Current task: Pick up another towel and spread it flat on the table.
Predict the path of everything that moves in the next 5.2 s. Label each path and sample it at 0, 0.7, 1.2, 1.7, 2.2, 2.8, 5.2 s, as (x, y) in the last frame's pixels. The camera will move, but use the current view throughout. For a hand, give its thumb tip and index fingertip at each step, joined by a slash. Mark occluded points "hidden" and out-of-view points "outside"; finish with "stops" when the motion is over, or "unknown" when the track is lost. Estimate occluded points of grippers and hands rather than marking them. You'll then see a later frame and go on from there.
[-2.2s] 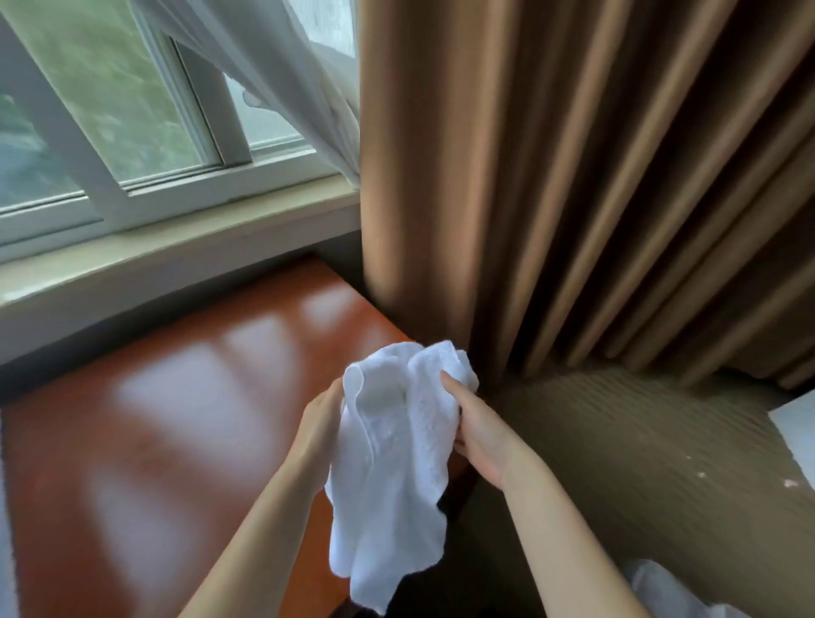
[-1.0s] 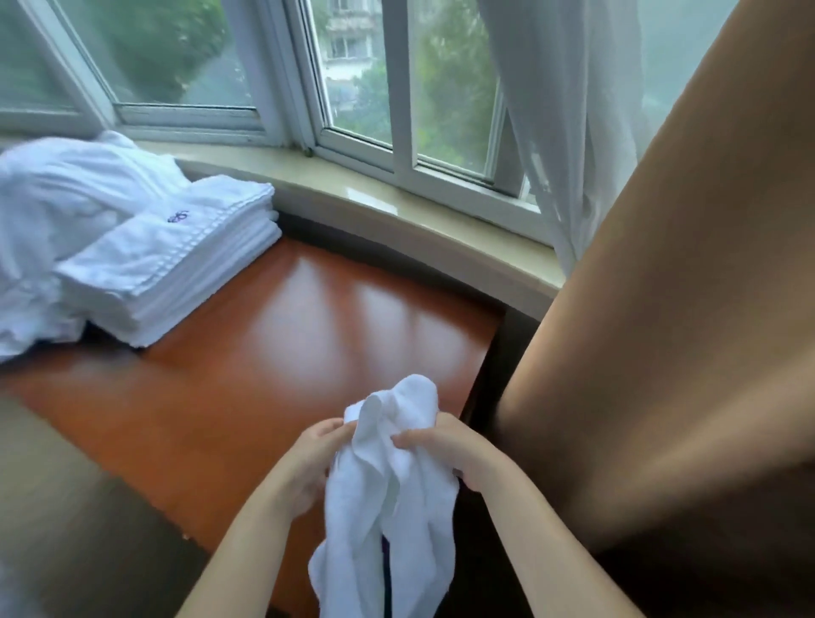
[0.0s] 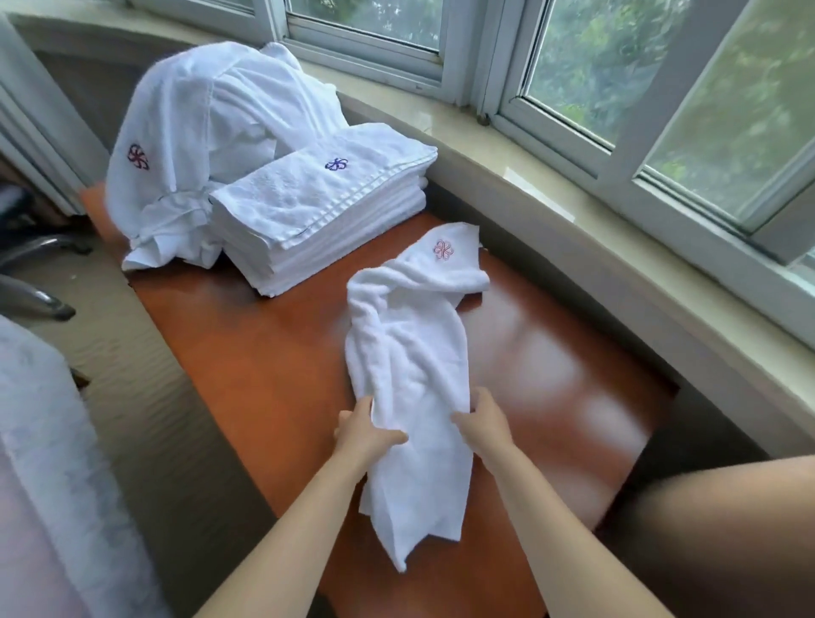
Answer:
white towel with red flower: (411, 382) (471, 470) (496, 507) (488, 499) (498, 452) (476, 414) (498, 532)
left hand: (407, 435)/(378, 401) (369, 518)/(347, 530) (425, 583)/(399, 571) (440, 455)/(425, 426) (475, 362)/(479, 337) (418, 344)/(376, 327) (422, 394)/(415, 395)
right hand: (459, 416)/(463, 405) (609, 465)/(600, 467) (586, 550)/(588, 508) (519, 469)/(517, 444) (525, 379)/(513, 360) (507, 359)/(498, 342) (552, 383)/(554, 384)

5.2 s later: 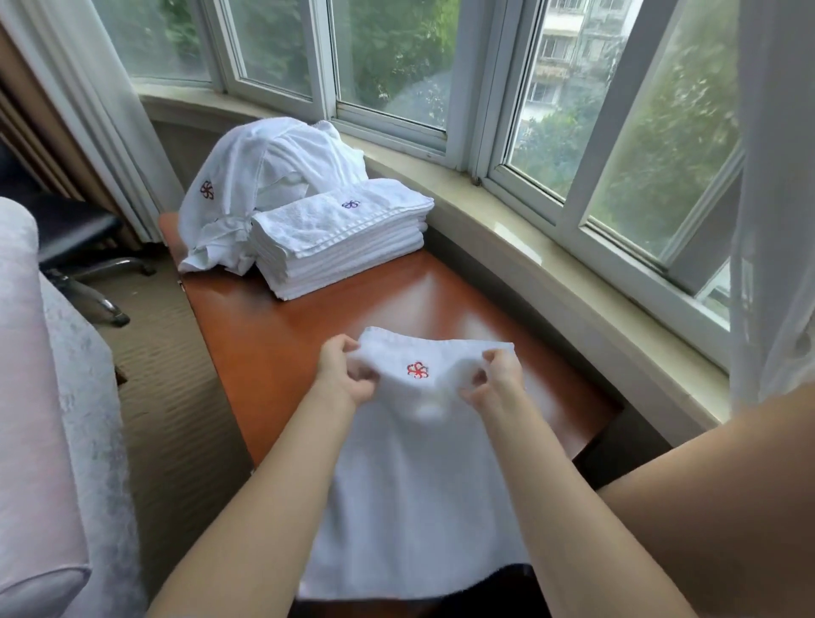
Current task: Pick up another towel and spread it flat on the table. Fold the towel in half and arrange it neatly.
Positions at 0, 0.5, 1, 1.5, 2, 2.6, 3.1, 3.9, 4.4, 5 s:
white towel with red flower: (414, 465) (405, 332) (401, 401) (406, 416) stops
left hand: (368, 349)/(362, 347) (297, 366)/(297, 367) (265, 461)/(275, 464) (320, 411)/(298, 410) (321, 357)/(301, 356) (325, 354)/(331, 322) (352, 343)/(341, 345) (329, 351)/(340, 353) (326, 334)/(324, 342) (332, 332)/(330, 337)
right hand: (474, 358)/(474, 358) (526, 381)/(517, 376) (548, 462)/(555, 455) (486, 423)/(500, 408) (472, 339)/(478, 335) (430, 354)/(424, 362) (455, 344)/(453, 355) (457, 356)/(455, 364) (481, 318)/(483, 325) (480, 326)/(480, 338)

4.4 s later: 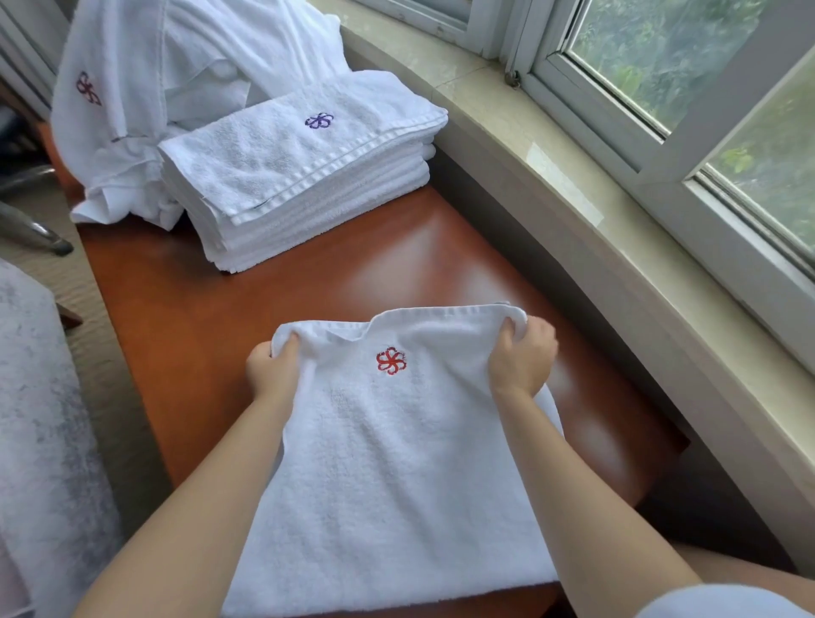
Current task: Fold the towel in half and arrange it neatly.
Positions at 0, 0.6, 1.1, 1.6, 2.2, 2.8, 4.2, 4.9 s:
white towel with red flower: (397, 461) (398, 454) (389, 436) (348, 426) (382, 473) (369, 378) (366, 445) (370, 442)
left hand: (290, 339)/(286, 358) (301, 328)/(298, 335) (249, 294)/(234, 316) (12, 295)/(27, 289) (148, 451)/(145, 429) (113, 303)/(110, 286) (194, 409)/(187, 399) (235, 457)/(216, 476)
right hand: (514, 321)/(514, 327) (508, 320)/(505, 337) (550, 291)/(546, 320) (667, 283)/(643, 291) (614, 405)/(588, 386) (565, 271)/(552, 248) (499, 351)/(504, 333) (477, 390)/(503, 379)

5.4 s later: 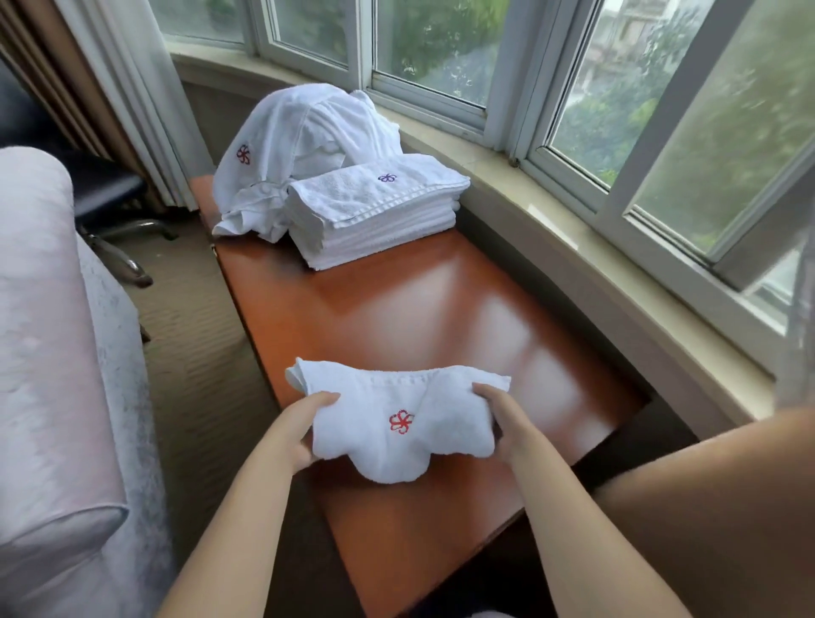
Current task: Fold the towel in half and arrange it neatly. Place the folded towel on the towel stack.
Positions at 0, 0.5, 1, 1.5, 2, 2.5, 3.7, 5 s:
white towel with red flower: (401, 418) (381, 404) (242, 337) (248, 225) (265, 134) (314, 123) (373, 142) (327, 132)
left hand: (342, 398)/(342, 398) (307, 377)/(307, 367) (178, 290)/(194, 273) (202, 157)/(215, 160) (244, 77)/(246, 92) (310, 75)/(306, 86) (427, 93)/(442, 96) (333, 124)/(347, 130)
right hand: (469, 385)/(466, 401) (459, 346)/(448, 357) (332, 287)/(317, 301) (324, 183)/(309, 184) (315, 106)/(304, 112) (348, 112)/(352, 119) (336, 146)/(343, 150) (292, 150)/(304, 156)

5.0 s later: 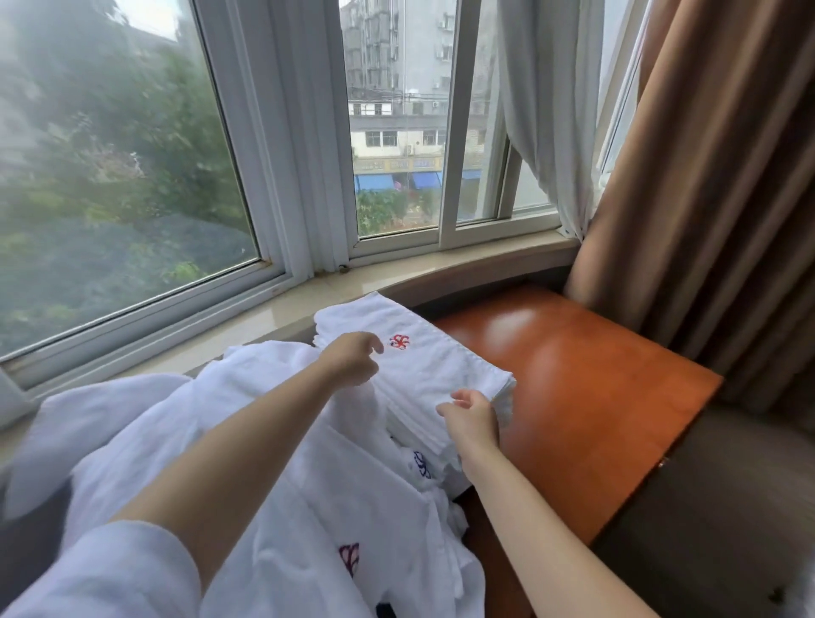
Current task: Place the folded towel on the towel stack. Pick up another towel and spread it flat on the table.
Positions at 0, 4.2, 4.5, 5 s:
white towel with red flower: (414, 357) (491, 303) stops
white towel with red flower: (306, 510) (587, 368) (592, 357) (576, 363)
left hand: (368, 361)/(381, 348) (648, 282)/(664, 291) (696, 272)/(674, 276) (639, 281)/(645, 286)
right hand: (441, 406)/(448, 392) (678, 293)/(661, 297) (682, 275)/(664, 280) (650, 268)/(638, 277)

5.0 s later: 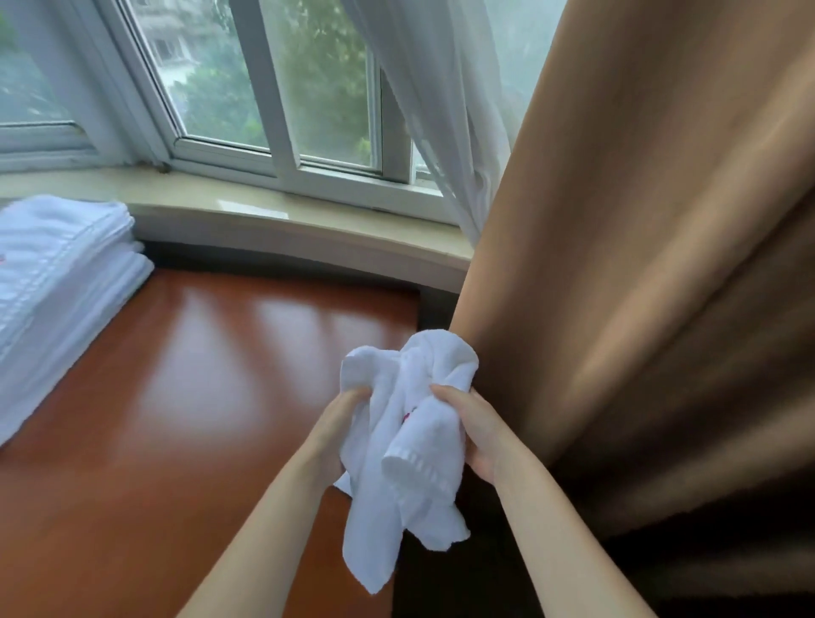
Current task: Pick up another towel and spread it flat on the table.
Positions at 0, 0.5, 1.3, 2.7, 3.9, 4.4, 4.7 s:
white towel with red flower: (404, 440) (445, 443) (267, 384) (251, 397) (299, 384) (296, 394) (289, 408)
left hand: (386, 389)/(389, 406) (402, 415)/(421, 415) (228, 458)/(234, 457) (237, 494)/(234, 498) (273, 453)/(277, 445) (294, 514)/(311, 508) (272, 531)/(292, 527)
right hand: (422, 383)/(417, 384) (435, 369)/(419, 379) (301, 376)/(316, 387) (329, 404)/(330, 406) (347, 318)/(347, 309) (366, 320)/(361, 325) (324, 364)/(352, 374)

